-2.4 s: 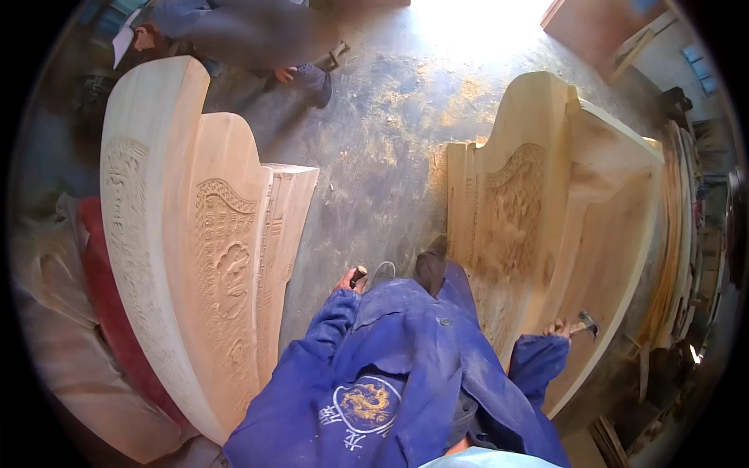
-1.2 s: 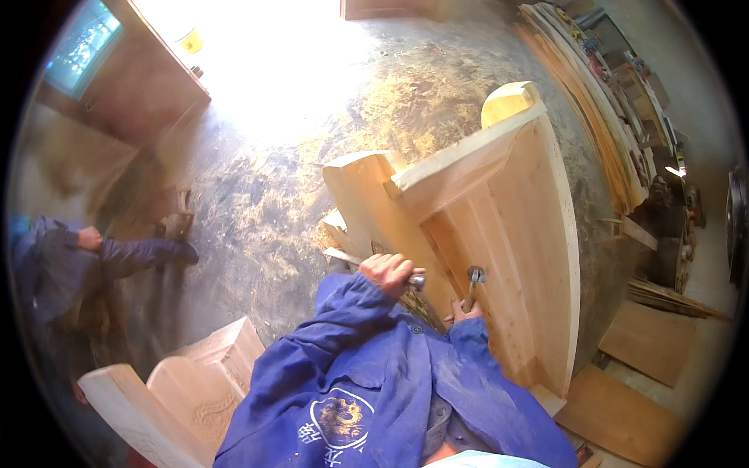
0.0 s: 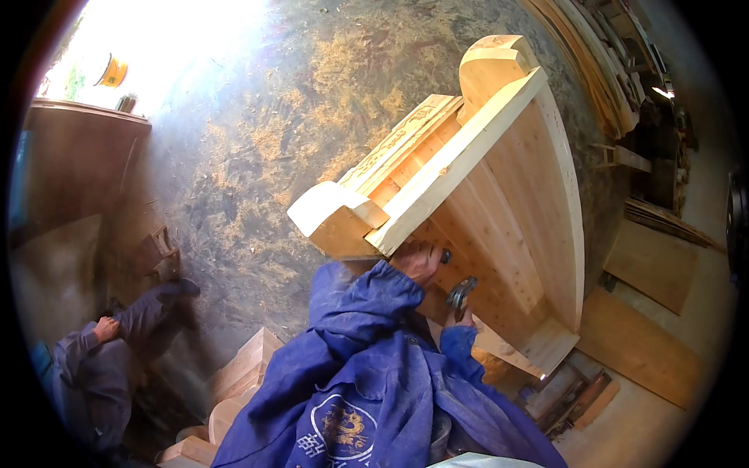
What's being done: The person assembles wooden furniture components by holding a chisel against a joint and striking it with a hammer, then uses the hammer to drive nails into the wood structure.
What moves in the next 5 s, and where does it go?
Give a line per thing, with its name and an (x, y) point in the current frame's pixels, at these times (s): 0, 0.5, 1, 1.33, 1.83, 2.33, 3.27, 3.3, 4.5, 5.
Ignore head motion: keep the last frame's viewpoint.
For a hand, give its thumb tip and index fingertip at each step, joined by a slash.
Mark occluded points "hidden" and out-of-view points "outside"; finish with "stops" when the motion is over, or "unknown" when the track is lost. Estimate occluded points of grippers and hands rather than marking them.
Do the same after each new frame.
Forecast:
claw hammer with wooden handle: (460, 304) (472, 296) (484, 285) (479, 287) (475, 279) (469, 269) (466, 268) (465, 268) (461, 290) (460, 294)
steel chisel with capped handle: (412, 255) (424, 252) (419, 235) (416, 235) (423, 309) hidden hidden hidden hidden hidden
left hand: (432, 255)/(430, 253) (448, 254)/(443, 248) (458, 248)/(452, 239) (451, 244)/(446, 238) (426, 305)/(423, 303) (313, 331)/(308, 332) (314, 340)/(309, 339) (314, 340)/(310, 339) (306, 348)/(301, 347) (304, 348)/(298, 346)
right hand: (453, 308)/(462, 307) (462, 297)/(469, 297) (470, 290)/(478, 291) (468, 291)/(475, 292) (462, 286)/(468, 288) (455, 281)/(463, 280) (453, 283)/(462, 279) (453, 283)/(462, 280) (452, 298)/(459, 298) (452, 301)/(460, 303)

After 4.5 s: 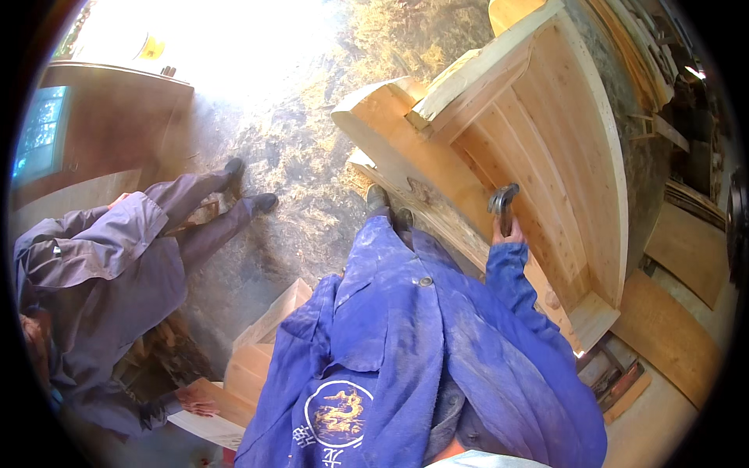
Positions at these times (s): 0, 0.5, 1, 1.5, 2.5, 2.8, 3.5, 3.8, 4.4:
claw hammer with wooden handle: (504, 212) (504, 216) (503, 209) (505, 201) (501, 202) (500, 206) (488, 215) (485, 217) (492, 217)
steel chisel with capped handle: hidden hidden hidden hidden hidden hidden (325, 198) (392, 187) (419, 199)
left hand: (339, 280)/(333, 279) (336, 278)/(330, 277) (338, 272)/(332, 270) (341, 266)/(333, 264) (339, 262)/(331, 260) (342, 254)/(333, 251) (347, 194)/(335, 185) (411, 191)/(406, 149) (448, 215)/(451, 189)
right hand: (495, 218)/(503, 222) (496, 222)/(504, 227) (493, 215)/(503, 212) (495, 206)/(503, 207) (496, 212)/(504, 212) (493, 214)/(501, 211) (484, 226)/(494, 224) (481, 226)/(491, 225) (487, 229)/(497, 228)

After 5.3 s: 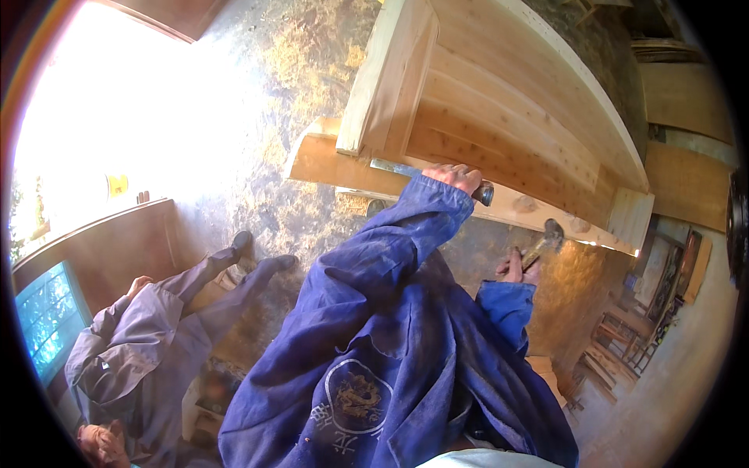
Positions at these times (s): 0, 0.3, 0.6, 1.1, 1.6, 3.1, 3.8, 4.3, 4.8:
claw hammer with wooden handle: (538, 248) (485, 225) (509, 231) (509, 229) (498, 224) (561, 252) (512, 181) (519, 179) (556, 172)
steel chisel with capped handle: (431, 177) (426, 177) (428, 178) (429, 177) (427, 176) (418, 202) (435, 168) (426, 165) (425, 158)
left hand: (471, 199)/(471, 185) (468, 193)/(466, 184) (471, 186)/(468, 182) (474, 190)/(467, 185) (468, 185)/(464, 182) (461, 226)/(458, 216) (479, 185)/(473, 163) (465, 169)/(458, 160) (460, 159)/(456, 152)
right hand: (517, 249)/(519, 251) (474, 234)/(484, 229) (485, 233)/(496, 229) (486, 237)/(492, 233) (475, 227)/(485, 220) (539, 241)/(527, 241) (508, 197)/(499, 193) (514, 189)/(509, 193) (553, 183)/(543, 189)

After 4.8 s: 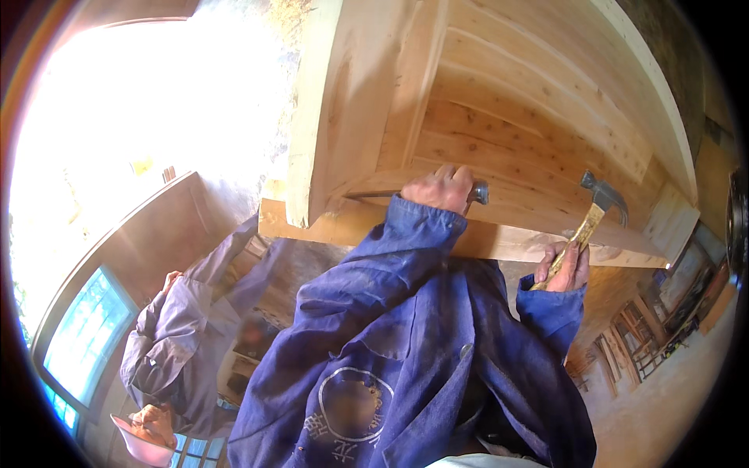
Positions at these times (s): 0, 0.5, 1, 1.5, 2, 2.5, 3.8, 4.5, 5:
claw hammer with wooden handle: (588, 226) (594, 226) (526, 216) (591, 210) (589, 211) (583, 214) (525, 181) (510, 179) (524, 194)
steel chisel with capped handle: (418, 192) (421, 190) (417, 186) (413, 170) (419, 174) (427, 185) (407, 171) (404, 172) (402, 175)
left hand: (465, 192)/(459, 186) (469, 182)/(463, 183) (463, 180)/(458, 178) (456, 159)/(451, 153) (463, 167)/(457, 158) (479, 187)/(476, 182) (451, 158)/(443, 149) (450, 160)/(445, 151) (446, 175)/(442, 167)
right hand: (578, 243)/(564, 242) (581, 246)/(571, 243) (523, 235)/(513, 238) (582, 225)/(568, 221) (560, 219)/(543, 226) (567, 227)/(559, 223) (530, 196)/(516, 207) (511, 210)/(505, 217) (520, 211)/(512, 222)

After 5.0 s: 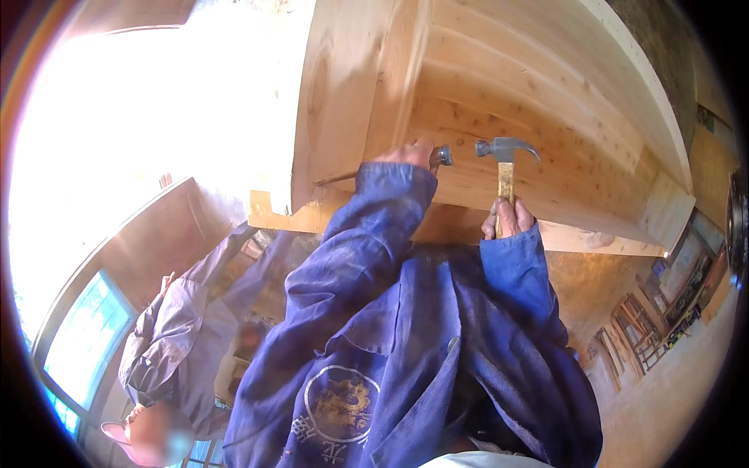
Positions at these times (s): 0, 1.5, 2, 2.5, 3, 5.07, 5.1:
claw hammer with wooden handle: (506, 181) (526, 183) (547, 184) (529, 189) (498, 185) (532, 196) (533, 196)
steel chisel with capped handle: (384, 168) (400, 171) (382, 181) (397, 174) (389, 172) (407, 170) (408, 169)
left hand: (427, 166)/(422, 159) (440, 168)/(435, 160) (423, 176)/(431, 168) (437, 172)/(435, 165) (426, 181)/(426, 171) (453, 160)/(446, 157) (452, 160)/(446, 156)
right hand: (502, 198)/(496, 210) (496, 205)/(491, 215) (541, 199)/(533, 210) (524, 207)/(517, 214) (498, 204)/(491, 215) (529, 213)/(520, 224) (528, 213)/(519, 224)

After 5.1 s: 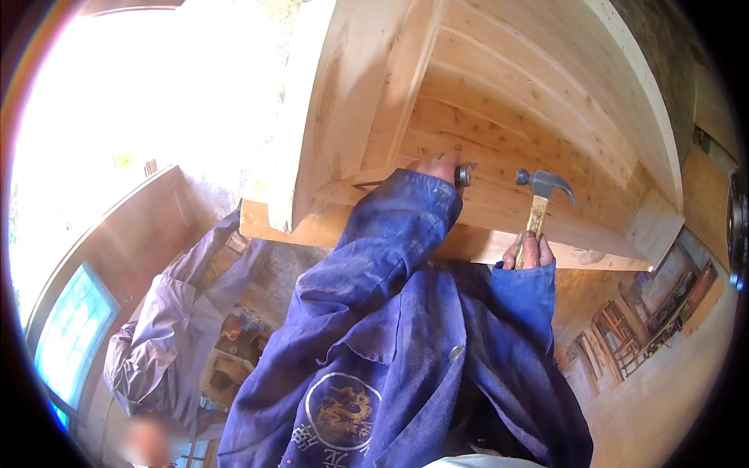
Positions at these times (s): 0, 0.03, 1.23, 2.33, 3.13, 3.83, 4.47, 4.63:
claw hammer with wooden handle: (536, 215) (536, 215) (493, 210) (533, 201) (543, 197) (542, 208) (544, 205) (550, 219)
steel chisel with capped handle: (412, 178) (412, 177) (400, 180) (343, 117) (309, 82) (315, 93) (309, 98) (331, 101)
left hand: (460, 172)/(453, 168) (459, 171)/(453, 167) (448, 182)/(442, 175) (354, 104)/(361, 101) (352, 60)/(334, 82) (330, 83)/(324, 98) (336, 91)/(326, 104) (364, 99)/(347, 106)
right hand: (532, 232)/(522, 241) (531, 232)/(521, 242) (494, 226)/(487, 238) (514, 212)/(510, 219) (524, 202)/(519, 203) (524, 214)/(526, 210) (528, 213)/(531, 209) (535, 219)/(537, 217)

